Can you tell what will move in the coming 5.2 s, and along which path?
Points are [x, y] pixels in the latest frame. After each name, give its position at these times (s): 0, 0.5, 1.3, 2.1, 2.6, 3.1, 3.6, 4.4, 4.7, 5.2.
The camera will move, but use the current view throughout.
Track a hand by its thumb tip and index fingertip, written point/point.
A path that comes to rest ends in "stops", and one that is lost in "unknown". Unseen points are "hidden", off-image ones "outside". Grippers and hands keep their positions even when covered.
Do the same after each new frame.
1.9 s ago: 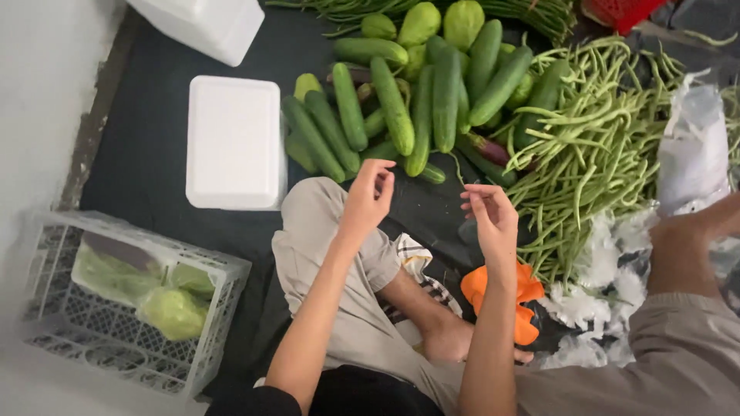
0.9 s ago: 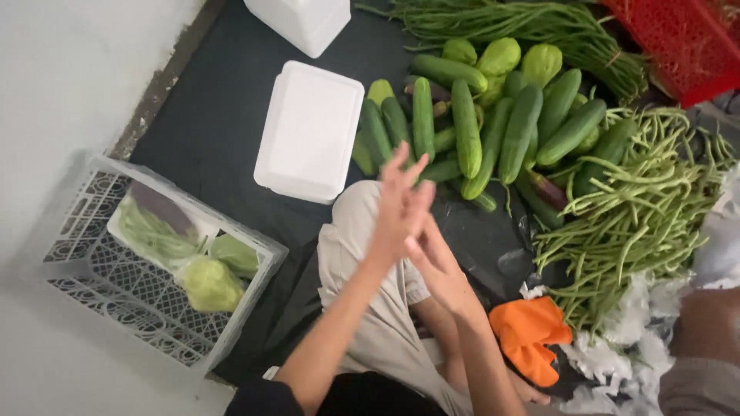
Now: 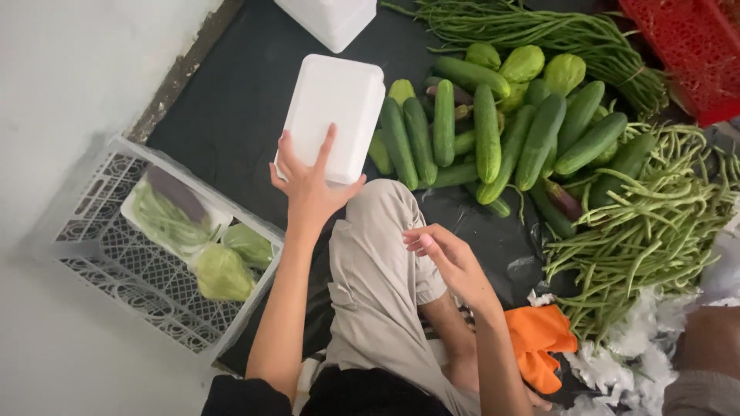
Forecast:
white foam tray: [331, 118] [290, 92] [535, 247] [506, 253] [499, 248] [505, 250] [497, 254] stops
left hand: [363, 180]/[334, 125] [255, 138]/[246, 115] [479, 172]/[461, 175] [463, 218]/[454, 218] [456, 216]/[445, 217] [476, 215]/[461, 224] [480, 233]/[490, 229] [481, 211]/[482, 231] [467, 215]/[462, 221] [469, 209]/[461, 217]
right hand: [424, 236]/[406, 234] [462, 227]/[439, 225] [570, 248]/[575, 229] [534, 256]/[540, 250] [532, 246]/[548, 236] [563, 258]/[559, 241] [511, 255]/[514, 218] [466, 255]/[474, 236] [500, 239]/[495, 233] [502, 183]/[522, 182]

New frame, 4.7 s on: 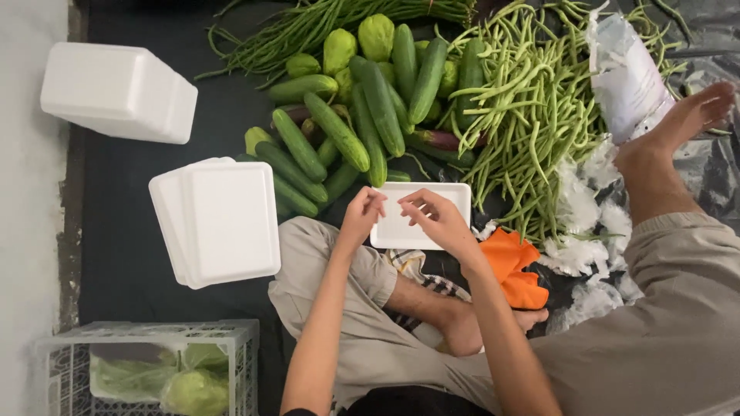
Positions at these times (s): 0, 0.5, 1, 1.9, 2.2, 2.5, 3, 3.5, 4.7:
dark green cucumber: [383, 109] [383, 109] [383, 111] [436, 182] [426, 206] [431, 216] [404, 219] [379, 217] [408, 229]
orange cloth: [510, 267] [510, 267] [510, 267] [510, 267] [510, 267] [510, 267] [510, 267] [495, 278] [583, 234]
left hand: [382, 198]/[383, 205] [381, 191]/[380, 202] [383, 192]/[382, 201] [375, 189]/[379, 201] [370, 192]/[376, 200] [426, 243]/[401, 188] [409, 219]/[417, 208] [366, 201]/[391, 204] [401, 222]/[418, 216]
right hand: [402, 208]/[399, 204] [392, 154]/[411, 140] [390, 133]/[402, 142] [416, 207]/[424, 193] [426, 232]/[445, 197] [439, 243]/[445, 205] [488, 250]/[495, 232] [481, 266]/[485, 248] [637, 209]/[640, 215]

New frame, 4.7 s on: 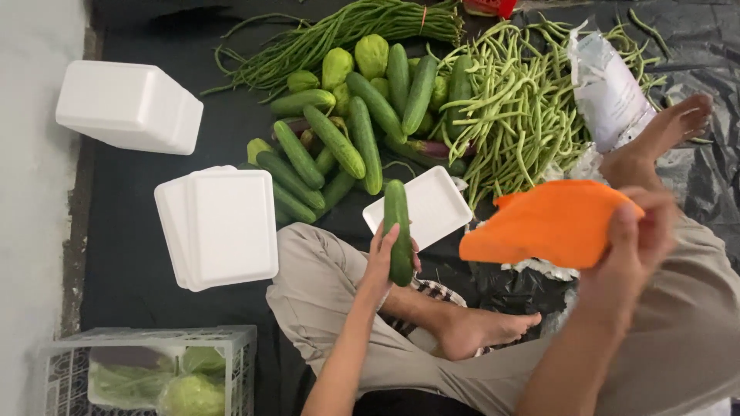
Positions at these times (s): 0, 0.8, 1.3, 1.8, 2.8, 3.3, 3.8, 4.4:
dark green cucumber: [398, 231] [437, 225] [456, 236] [442, 247] [453, 261] [433, 231] [449, 238] [395, 202]
orange cloth: [552, 223] [430, 205] [476, 205] [470, 216] [508, 216] [446, 210] [490, 218] [525, 227]
left hand: [392, 225]/[409, 220] [414, 223]/[421, 190] [462, 253]/[457, 231] [457, 251]/[439, 243] [449, 280]/[433, 265] [429, 239]/[425, 235] [439, 239]/[439, 238] [399, 216]/[391, 211]
right hand: [613, 206]/[616, 212] [443, 210]/[460, 173] [467, 205]/[455, 184] [491, 201]/[479, 219] [474, 227]/[475, 222] [451, 222]/[452, 195] [452, 220]/[449, 208] [526, 238]/[540, 206]

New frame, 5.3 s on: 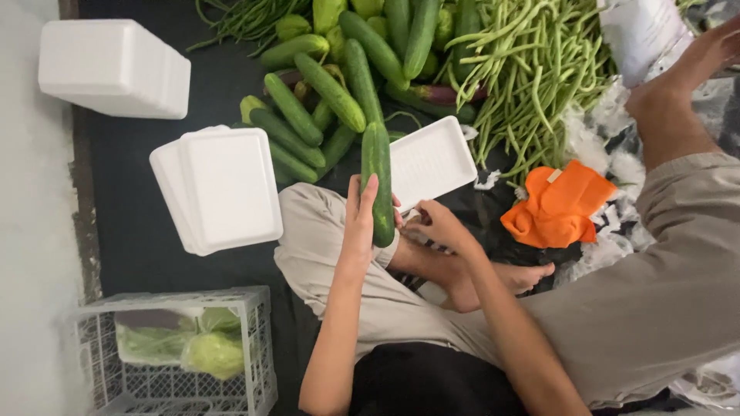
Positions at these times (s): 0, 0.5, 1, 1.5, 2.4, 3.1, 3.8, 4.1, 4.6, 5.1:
dark green cucumber: [377, 184] [370, 184] [372, 187] [374, 186] [390, 183] [389, 183] [390, 185] [391, 186] [397, 187] [403, 185]
orange cloth: [557, 206] [557, 206] [557, 206] [557, 206] [557, 206] [556, 205] [551, 207] [551, 210] [550, 211] [523, 189]
black and white plaid cloth: [421, 235] [413, 240] [408, 243] [416, 237] [435, 253] stops
left hand: [370, 178]/[377, 181] [365, 178]/[369, 183] [369, 179]/[373, 186] [370, 178]/[375, 184] [377, 172]/[388, 184] [366, 171]/[391, 188] [361, 171]/[406, 189] [363, 173]/[405, 181] [373, 179]/[404, 182] [391, 178]/[406, 176]
right hand: [412, 229]/[417, 214] [429, 244]/[420, 249] [421, 261]/[415, 243] [436, 246]/[417, 232] [456, 174]/[453, 142] [502, 210]/[523, 188] [512, 208]/[510, 187] [524, 200]/[521, 196] [571, 181]/[575, 168] [508, 191]/[505, 150]

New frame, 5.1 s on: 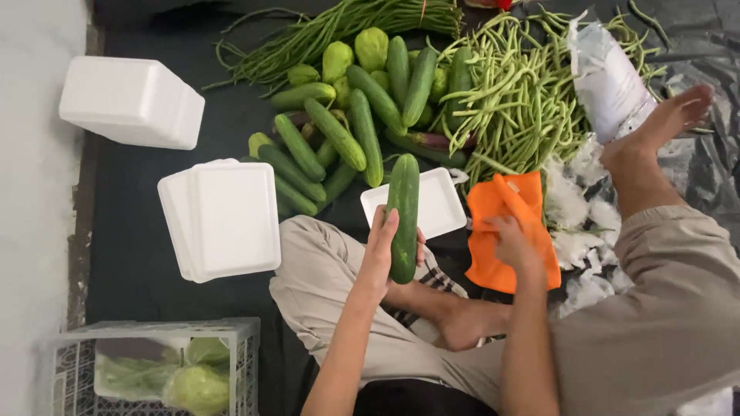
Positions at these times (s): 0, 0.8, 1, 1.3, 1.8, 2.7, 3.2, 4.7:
dark green cucumber: [404, 218] [400, 219] [406, 219] [403, 221] [420, 219] [435, 255] [425, 223] [430, 233]
orange cloth: [510, 231] [520, 231] [511, 228] [513, 232] [591, 203] [446, 206] [445, 237] [482, 170]
left hand: [393, 211]/[406, 211] [388, 211]/[400, 213] [392, 212]/[405, 213] [394, 214]/[404, 215] [401, 213]/[421, 217] [424, 244]/[441, 225] [403, 218]/[419, 210] [412, 226]/[423, 217]
right hand: [496, 232]/[493, 196] [556, 225]/[557, 223] [507, 235]/[519, 212] [526, 242]/[537, 214] [638, 217]/[649, 195] [448, 220]/[477, 183] [449, 220]/[455, 194] [509, 199]/[487, 184]

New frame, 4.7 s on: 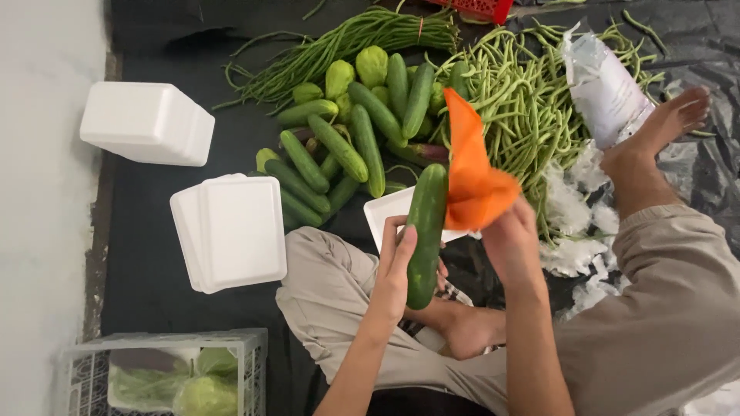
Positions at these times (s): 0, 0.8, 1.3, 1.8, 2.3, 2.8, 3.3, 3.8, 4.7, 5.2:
dark green cucumber: [425, 236] [450, 231] [457, 255] [465, 241] [450, 236] [457, 268] [450, 243] [433, 233] [458, 259] [455, 245]
orange cloth: [474, 173] [458, 205] [441, 215] [463, 205] [471, 210] [484, 229] [494, 207] [470, 193] [476, 213] [452, 229]
left hand: [407, 229]/[418, 221] [467, 269]/[442, 241] [441, 260]/[449, 242] [461, 273]/[449, 272] [474, 274]/[433, 233] [452, 272]/[460, 274] [447, 268]/[442, 261] [415, 256]/[428, 217] [435, 259]/[448, 244] [472, 288]/[450, 251]
right hand: [503, 201]/[481, 187] [474, 209]/[464, 200] [527, 198]/[491, 188] [508, 209]/[494, 197] [479, 210]/[470, 206] [519, 233]/[504, 217] [529, 200]/[523, 185] [484, 241]/[459, 215] [470, 212]/[453, 208] [481, 207]/[478, 207]

